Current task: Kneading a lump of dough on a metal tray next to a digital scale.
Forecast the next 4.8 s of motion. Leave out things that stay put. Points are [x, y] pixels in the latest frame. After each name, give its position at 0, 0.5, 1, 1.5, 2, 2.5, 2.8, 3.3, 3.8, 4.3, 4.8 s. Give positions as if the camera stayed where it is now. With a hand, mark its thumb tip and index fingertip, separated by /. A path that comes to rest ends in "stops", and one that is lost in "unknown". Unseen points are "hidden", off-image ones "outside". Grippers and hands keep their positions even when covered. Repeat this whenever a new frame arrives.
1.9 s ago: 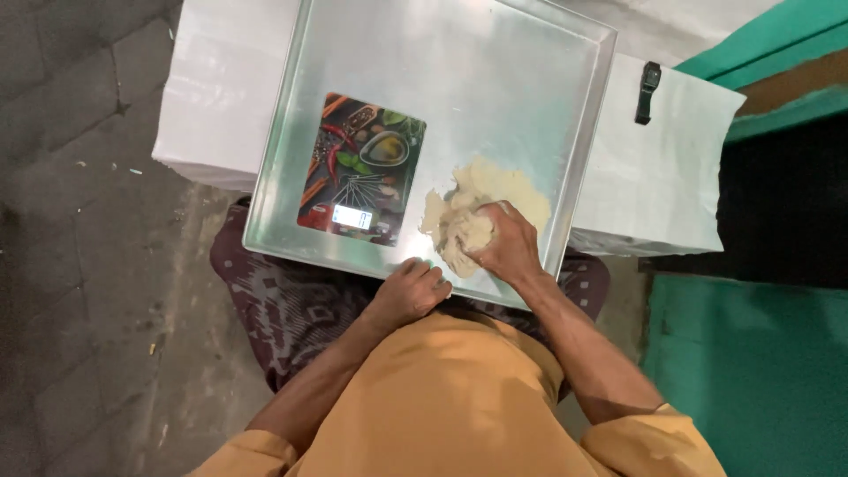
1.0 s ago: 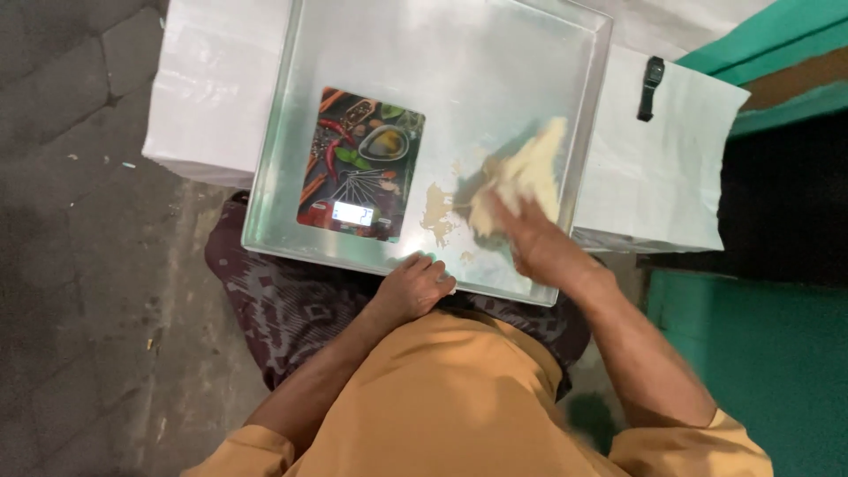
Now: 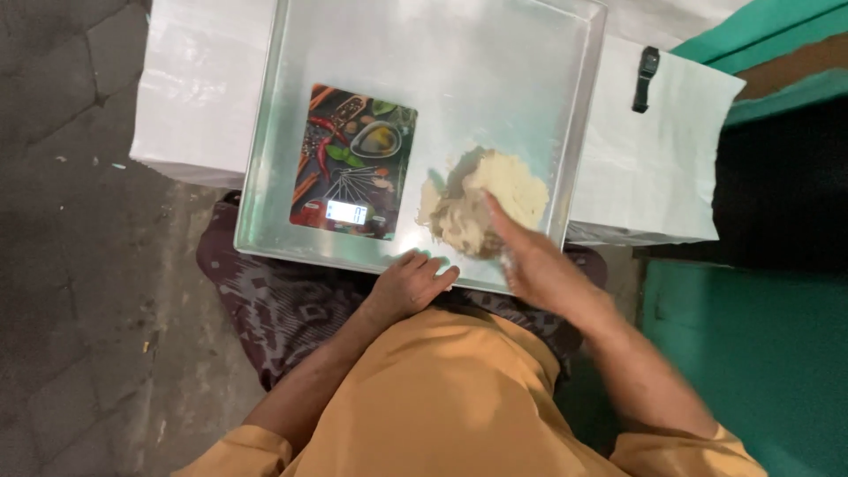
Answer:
lump of pale dough: [490, 201] [485, 228] [491, 238] [498, 215] [506, 193] [492, 166] [495, 146] [486, 139] [477, 159] [494, 173] [493, 170]
left hand: [453, 281]/[460, 269] [454, 289]/[446, 283] [452, 281]/[442, 283] [453, 266]/[445, 273] [451, 267]/[439, 275] [454, 277]/[445, 274] [452, 274]/[443, 274] [448, 272]/[447, 271] [448, 270]/[450, 270] [446, 269]/[442, 273] [448, 274]/[439, 273]
right hand: [509, 268]/[500, 205] [474, 277]/[470, 182] [483, 239]/[496, 197] [493, 207]/[513, 170] [506, 184]/[525, 142] [479, 223]/[480, 164] [494, 177]/[571, 87] [468, 174]/[496, 77] [472, 175]/[473, 138] [463, 236]/[478, 158] [504, 233]/[490, 174]

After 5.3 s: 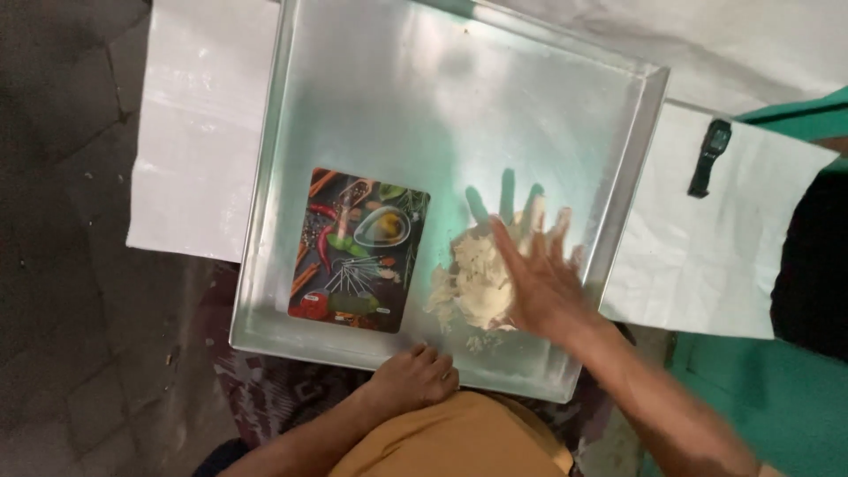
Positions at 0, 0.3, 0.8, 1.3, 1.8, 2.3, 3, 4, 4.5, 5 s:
lump of pale dough: [493, 273] [482, 273] [492, 294] [567, 321] [500, 316] [503, 347] [486, 335] [498, 293] [489, 281] [508, 334]
right hand: [554, 307]/[493, 210] [481, 298]/[462, 240] [472, 313]/[495, 273] [600, 322]/[596, 298] [470, 371]/[480, 287] [526, 368]/[556, 279] [508, 374]/[498, 276] [481, 351]/[529, 260] [482, 314]/[506, 268] [505, 384]/[562, 291]

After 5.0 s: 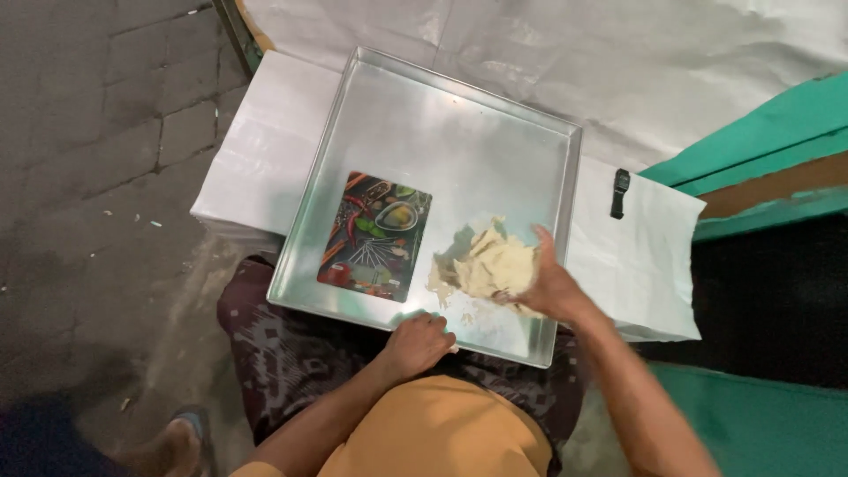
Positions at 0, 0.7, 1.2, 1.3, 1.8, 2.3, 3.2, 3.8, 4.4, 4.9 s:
lump of pale dough: [493, 262] [473, 263] [477, 266] [474, 270] [464, 271] [473, 270] [476, 262] [479, 263] [476, 265] [489, 265]
left hand: [451, 346]/[438, 344] [452, 344]/[440, 343] [453, 349]/[440, 346] [453, 348]/[439, 345] [454, 347]/[439, 344] [451, 343]/[438, 345] [449, 345]/[440, 344] [450, 345]/[441, 344] [450, 349]/[448, 329] [496, 298]/[500, 247]
right hand: [493, 298]/[527, 230] [507, 309]/[501, 237] [486, 302]/[514, 212] [484, 312]/[502, 231] [454, 286]/[452, 247] [472, 268]/[488, 248] [508, 291]/[465, 277] [538, 298]/[483, 234] [521, 278]/[552, 221] [574, 257]/[561, 229]

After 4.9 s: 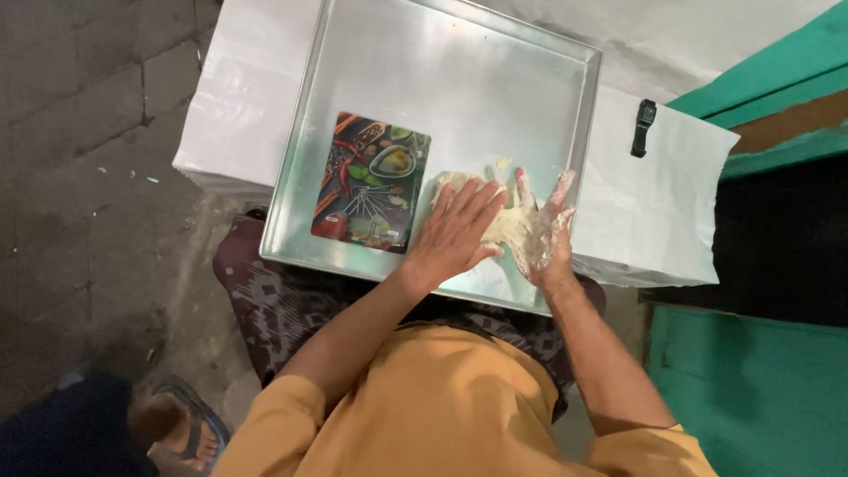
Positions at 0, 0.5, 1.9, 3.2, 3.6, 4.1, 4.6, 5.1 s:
lump of pale dough: [493, 215] [493, 216] [464, 223] [489, 209] [503, 203] [496, 209] [498, 232] [517, 213]
left hand: [501, 250]/[505, 195] [481, 245]/[495, 211] [456, 301]/[463, 292] [456, 297]/[462, 294] [457, 296]/[459, 295] [459, 294]/[454, 297] [454, 296]/[455, 297] [454, 289]/[445, 299]
right hand: [587, 205]/[574, 173] [617, 198]/[585, 202] [470, 252]/[490, 219] [513, 242]/[517, 196] [476, 246]/[531, 202] [558, 251]/[635, 185] [466, 224]/[467, 187] [524, 191]/[553, 163]

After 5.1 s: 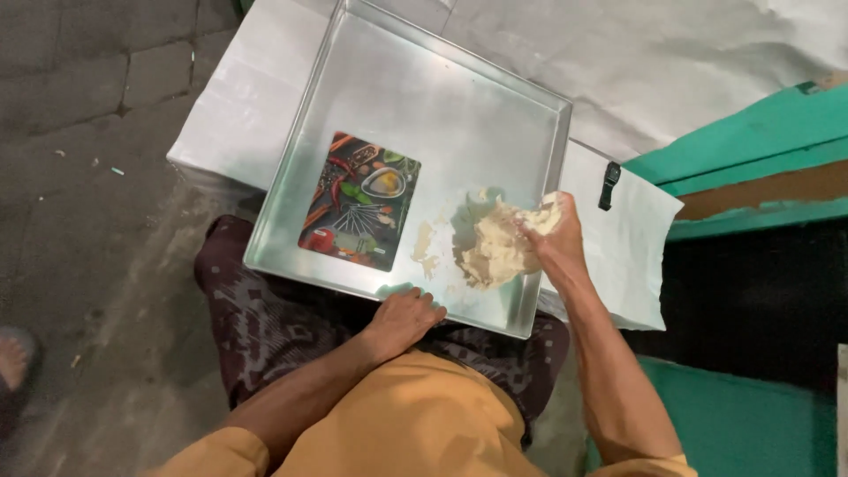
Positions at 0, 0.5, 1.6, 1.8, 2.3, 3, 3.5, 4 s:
lump of pale dough: [504, 244] [477, 227] [465, 221] [469, 218] [481, 224] [473, 222] [470, 230] [458, 240]
right hand: [513, 224]/[540, 202] [482, 240]/[524, 186] [436, 224]/[470, 164] [496, 166]/[489, 165] [580, 206]/[562, 190] [452, 241]/[458, 194] [485, 231]/[509, 182] [442, 263]/[462, 205]

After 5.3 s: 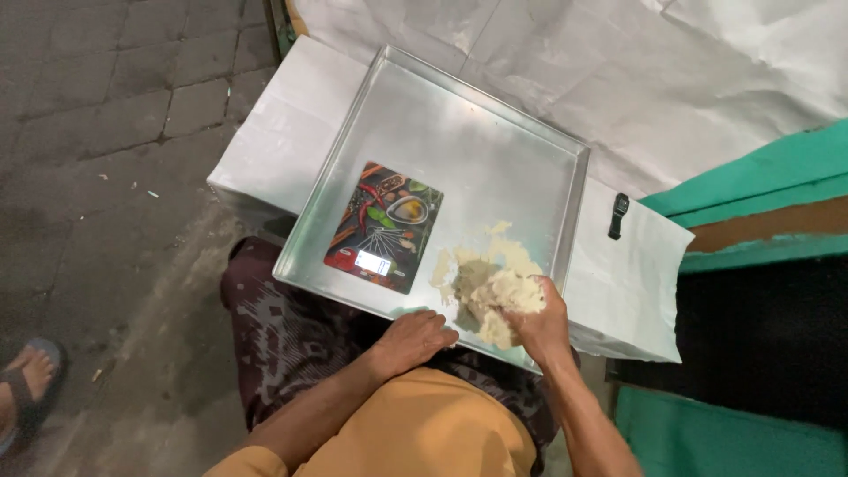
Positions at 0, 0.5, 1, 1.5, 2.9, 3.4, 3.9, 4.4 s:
lump of pale dough: [504, 302] [523, 296] [559, 265] [491, 248] [468, 270] [465, 278] [476, 269] [492, 276]
left hand: [448, 339]/[440, 341] [442, 335]/[436, 340] [442, 344]/[462, 324] [447, 344]/[442, 339] [443, 347]/[450, 301] [446, 345]/[446, 310] [437, 337]/[465, 324] [430, 338]/[447, 331]
right hand: [497, 310]/[522, 284] [524, 313]/[544, 279] [568, 294]/[572, 236] [518, 299]/[473, 281] [483, 222]/[499, 209] [471, 292]/[486, 244] [480, 298]/[487, 260] [497, 284]/[523, 265]

